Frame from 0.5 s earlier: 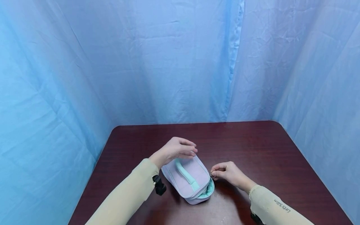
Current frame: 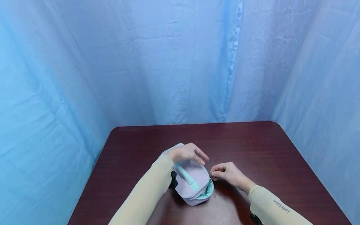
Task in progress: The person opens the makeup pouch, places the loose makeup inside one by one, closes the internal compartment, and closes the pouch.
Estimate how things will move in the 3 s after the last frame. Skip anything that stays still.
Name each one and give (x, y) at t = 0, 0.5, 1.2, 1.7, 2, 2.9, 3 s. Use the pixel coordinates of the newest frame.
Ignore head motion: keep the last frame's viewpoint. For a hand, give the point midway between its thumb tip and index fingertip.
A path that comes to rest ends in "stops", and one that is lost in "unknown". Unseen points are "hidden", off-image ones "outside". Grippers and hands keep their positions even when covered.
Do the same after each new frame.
lilac makeup pouch with mint handle: (187, 175) (187, 175) (181, 171) (179, 170) (178, 170) (176, 168) hidden
left hand: (208, 161) (206, 170) (200, 160) (196, 157) (195, 156) (190, 151) unknown

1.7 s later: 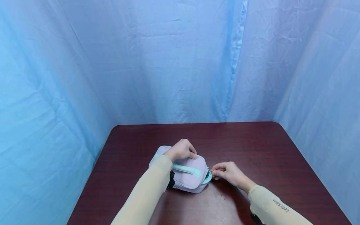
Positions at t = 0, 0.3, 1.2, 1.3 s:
left hand: (198, 156) (196, 155) (191, 151) unknown

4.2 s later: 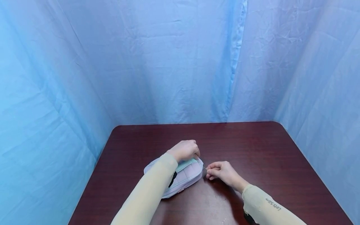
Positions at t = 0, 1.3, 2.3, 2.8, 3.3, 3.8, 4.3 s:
lilac makeup pouch with mint handle: (174, 175) (176, 177) (178, 173) (178, 170) (178, 168) (177, 171) (178, 172)
left hand: (199, 158) (188, 147) (172, 144) (166, 143) (160, 143) (158, 144) (180, 149)
right hand: (208, 171) (203, 176) (205, 180) (207, 181) (207, 181) (209, 180) (210, 179)

